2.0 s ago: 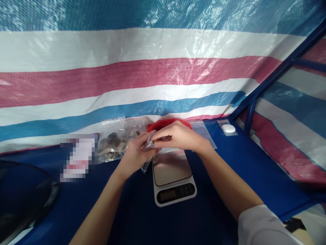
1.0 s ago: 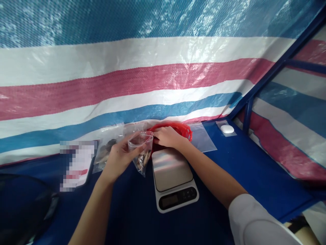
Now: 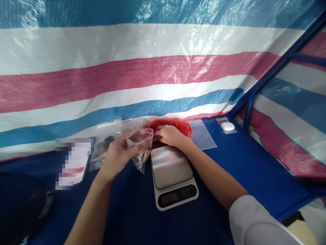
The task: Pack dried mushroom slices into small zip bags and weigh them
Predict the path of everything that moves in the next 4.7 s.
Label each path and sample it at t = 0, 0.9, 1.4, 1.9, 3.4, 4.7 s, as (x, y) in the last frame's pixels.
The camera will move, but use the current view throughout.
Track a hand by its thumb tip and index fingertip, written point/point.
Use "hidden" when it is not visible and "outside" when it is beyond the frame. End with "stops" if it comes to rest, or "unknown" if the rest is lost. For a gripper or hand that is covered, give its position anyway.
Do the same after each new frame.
small clear zip bag of mushroom slices: (141, 150) (147, 153) (146, 155) (152, 154) (171, 155) (171, 155)
pinch of dried mushroom slices: hidden (157, 137) (151, 141) hidden hidden hidden
left hand: (147, 142)/(141, 129) (159, 148)/(157, 134) (158, 148)/(156, 136) (163, 149)/(162, 138) (146, 175)/(145, 161) (146, 174)/(144, 159)
right hand: (155, 138)/(153, 139) (156, 140)/(149, 141) (151, 144)/(144, 145) (158, 146)/(155, 149) (198, 155)/(194, 148) (196, 158)/(191, 147)

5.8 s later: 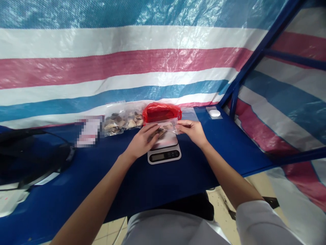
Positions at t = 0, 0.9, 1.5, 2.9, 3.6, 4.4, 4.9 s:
left hand: (158, 135)/(161, 127) (164, 114)/(168, 113) (166, 115)/(166, 116) (154, 115)/(153, 117) (152, 119)/(152, 122) stops
right hand: (176, 126)/(175, 123) (170, 121)/(166, 120) (171, 116)/(168, 115) (172, 113)/(171, 117) (171, 117)/(170, 118) (169, 119)/(169, 121) (169, 119)/(169, 121)

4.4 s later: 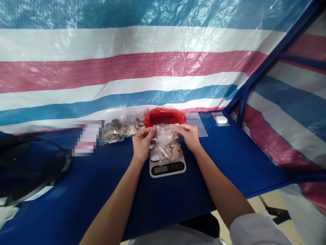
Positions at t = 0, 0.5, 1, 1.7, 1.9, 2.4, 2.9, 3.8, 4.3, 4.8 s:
small clear zip bag of mushroom slices: (167, 144) (166, 144) (167, 146) (167, 149) (167, 149) (168, 151) (168, 150) (167, 151) (167, 149) (169, 147)
left hand: (156, 129)/(155, 130) (157, 130)/(155, 132) (160, 131)/(159, 133) (162, 133)/(160, 133) (162, 133)/(160, 133) (164, 134)/(163, 133) (164, 133)/(163, 133) (166, 134)/(164, 133) (164, 133)/(163, 133) (165, 129)/(163, 132)
right hand: (174, 127)/(174, 129) (174, 127)/(173, 130) (174, 127)/(174, 130) (172, 131)/(172, 134) (172, 130)/(171, 132) (171, 132)/(170, 135) (173, 130)/(172, 134) (171, 131)/(171, 133) (173, 130)/(173, 134) (175, 128)/(174, 133)

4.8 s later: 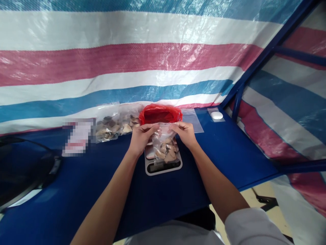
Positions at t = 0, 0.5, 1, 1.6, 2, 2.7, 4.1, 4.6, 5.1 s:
small clear zip bag of mushroom slices: (165, 144) (165, 145) (165, 145) (164, 145) (164, 144) (153, 133) (120, 118) (122, 119) (126, 120)
left hand: (160, 127)/(159, 129) (161, 127)/(159, 131) (161, 128)/(160, 130) (160, 127)/(158, 129) (158, 127)/(156, 130) (138, 114)/(141, 118) (112, 124)/(114, 118) (112, 122)/(115, 117) (127, 134)/(129, 126)
right hand: (170, 125)/(170, 131) (168, 127)/(167, 131) (166, 128)/(165, 130) (169, 127)/(168, 130) (171, 125)/(170, 129) (153, 130)/(153, 127) (116, 121)/(115, 114) (116, 121)/(118, 115) (159, 125)/(155, 122)

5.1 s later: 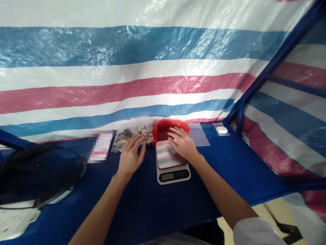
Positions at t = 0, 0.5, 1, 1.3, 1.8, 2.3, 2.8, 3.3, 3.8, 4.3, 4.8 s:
small clear zip bag of mushroom slices: (140, 131) (140, 131) (140, 131) (140, 131) (140, 131) (140, 131) (140, 131) (140, 131) (140, 131) (142, 131) (150, 133)
left hand: (144, 145)/(146, 138) (152, 156)/(152, 148) (153, 158)/(151, 148) (153, 157)/(152, 147) (153, 157)/(151, 147) (152, 157)/(151, 147) (152, 156)/(152, 148) (148, 140)/(150, 131) (148, 138)/(152, 132) (145, 135)/(148, 131) (156, 135)/(153, 130)
right hand: (170, 137)/(166, 135) (189, 152)/(185, 146) stops

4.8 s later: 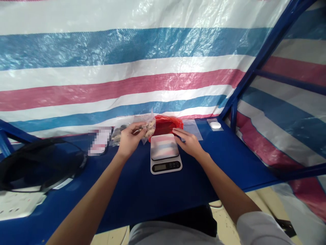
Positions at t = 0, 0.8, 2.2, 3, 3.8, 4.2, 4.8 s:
small clear zip bag of mushroom slices: (144, 128) (161, 141) (154, 139) stops
left hand: (147, 128)/(146, 124) (151, 142)/(149, 138) (158, 126)/(155, 132) (157, 129)/(157, 133) (160, 131)/(159, 135) (156, 130)/(154, 134) (156, 130)/(155, 135)
right hand: (176, 137)/(171, 131) (167, 134)/(167, 132) (156, 132)/(156, 134) (160, 131)/(160, 133) (160, 133)/(159, 136) (163, 129)/(163, 131) (161, 132)/(160, 134)

